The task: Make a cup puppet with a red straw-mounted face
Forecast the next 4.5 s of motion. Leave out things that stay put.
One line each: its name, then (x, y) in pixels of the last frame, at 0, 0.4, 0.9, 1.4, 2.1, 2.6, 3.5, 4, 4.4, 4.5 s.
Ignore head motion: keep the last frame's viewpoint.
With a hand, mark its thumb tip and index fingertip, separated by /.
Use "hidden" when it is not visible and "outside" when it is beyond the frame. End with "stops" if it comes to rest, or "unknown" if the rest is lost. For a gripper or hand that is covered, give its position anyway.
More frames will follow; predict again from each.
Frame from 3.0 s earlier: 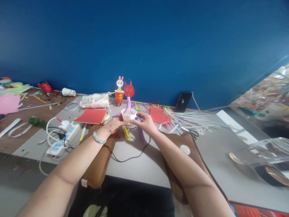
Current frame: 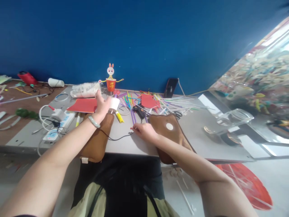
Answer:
small red paper cutout: (131, 128) (132, 130) (133, 129) (129, 127) (128, 127) (127, 126) (110, 125) (101, 121) (110, 124) (111, 124)
left hand: (110, 99)/(103, 90) (111, 128)/(115, 121) (106, 125)/(108, 123) (114, 127)/(116, 122) (127, 126)/(125, 129) (126, 126)/(125, 128) (110, 124)/(107, 125) (100, 120)/(97, 121) (109, 123)/(107, 124) (110, 123)/(107, 125)
right hand: (133, 129)/(134, 129) (134, 130)/(135, 130) (135, 129)/(135, 130) (130, 126)/(132, 127) (128, 128)/(129, 127) (127, 127)/(129, 129) (126, 120)/(123, 117) (128, 123)/(129, 124) (124, 123)/(126, 122) (121, 122)/(123, 120)

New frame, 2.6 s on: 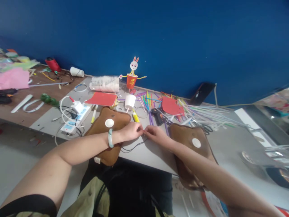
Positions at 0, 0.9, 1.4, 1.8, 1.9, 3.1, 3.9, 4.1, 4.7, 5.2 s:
small red paper cutout: (144, 132) (126, 127) (117, 122) (126, 126) (127, 126) (128, 128) stops
yellow glue tube: (136, 118) (136, 118) (136, 118) (136, 118) (136, 118) (146, 115) (150, 100) (141, 97) stops
left hand: (143, 131)/(142, 133) (125, 126)/(122, 127) (117, 121)/(113, 121) (125, 124)/(122, 126) (126, 125)/(123, 126) (129, 127)/(124, 127) stops
right hand: (144, 132)/(145, 136) (143, 124)/(139, 120) (145, 128)/(144, 129) (141, 127)/(142, 126) (137, 125)/(139, 123) (144, 117)/(145, 116) (150, 97)/(152, 99) (162, 104)/(160, 104) (171, 118)/(171, 116) (153, 117)/(159, 117)

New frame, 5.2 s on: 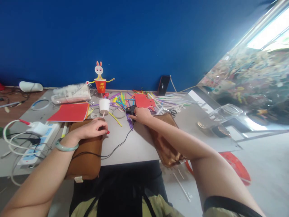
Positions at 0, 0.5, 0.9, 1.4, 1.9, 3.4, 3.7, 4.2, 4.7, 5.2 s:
small red paper cutout: (108, 132) (111, 163) (81, 158) (38, 144) hidden (123, 126) stops
black hot glue gun: (131, 110) (133, 100) (93, 104) (72, 114) (81, 111) stops
small clear tape roll: hidden hidden hidden hidden hidden (137, 103) (135, 100) (184, 105) (187, 108) (187, 108)
left hand: (108, 131)/(104, 133) (112, 161)/(108, 163) (77, 156)/(73, 162) (34, 145)/(34, 145) (129, 146)/(129, 149) (125, 126)/(120, 128) stops
right hand: (130, 115)/(135, 113) (131, 102)/(137, 107) (96, 113)/(103, 112) (77, 118)/(83, 116) (136, 130)/(135, 127) (138, 105)/(139, 104) (135, 98)/(136, 102) (181, 101)/(183, 102) (189, 99)/(188, 99) (146, 105)/(145, 105)

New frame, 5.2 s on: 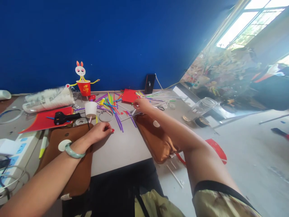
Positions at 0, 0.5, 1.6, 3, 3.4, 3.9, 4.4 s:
cut red paper sheet: (130, 96) hidden (133, 80) (130, 95) stops
clear glass mug: (202, 108) (202, 108) (202, 108) (202, 108) (202, 108) (206, 111) (214, 169)

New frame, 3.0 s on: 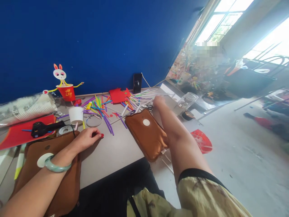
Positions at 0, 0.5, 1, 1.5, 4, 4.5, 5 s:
clear glass mug: (186, 103) (186, 103) (189, 105) (194, 166) (233, 209) (188, 91) (183, 95)
right hand: (154, 101)/(155, 99) (175, 104)/(198, 98) (178, 105)/(185, 105) (170, 176)/(165, 138) (192, 158)/(191, 143) (177, 94)/(186, 93) (174, 96)/(183, 96)

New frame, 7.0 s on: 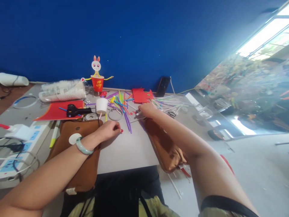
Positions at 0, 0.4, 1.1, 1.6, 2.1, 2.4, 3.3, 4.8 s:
small red paper cutout: (121, 131) (122, 131) (121, 131) (121, 131) (121, 130) (121, 125) (122, 122) (123, 121)
white marker: (138, 112) (134, 106) stops
white and pink pen: hidden hidden hidden (159, 113) (151, 112) (141, 110) (129, 116) (131, 116)
left hand: (123, 130)/(119, 132) (121, 130)/(118, 132) (121, 130)/(118, 133) (122, 130)/(117, 133) (123, 130)/(117, 132) (122, 124)/(119, 127) (119, 127)/(120, 128) (123, 134)/(124, 130)
right hand: (141, 109)/(139, 109) (142, 96)/(141, 96) (147, 92)/(146, 91) (148, 103)/(147, 104) unknown

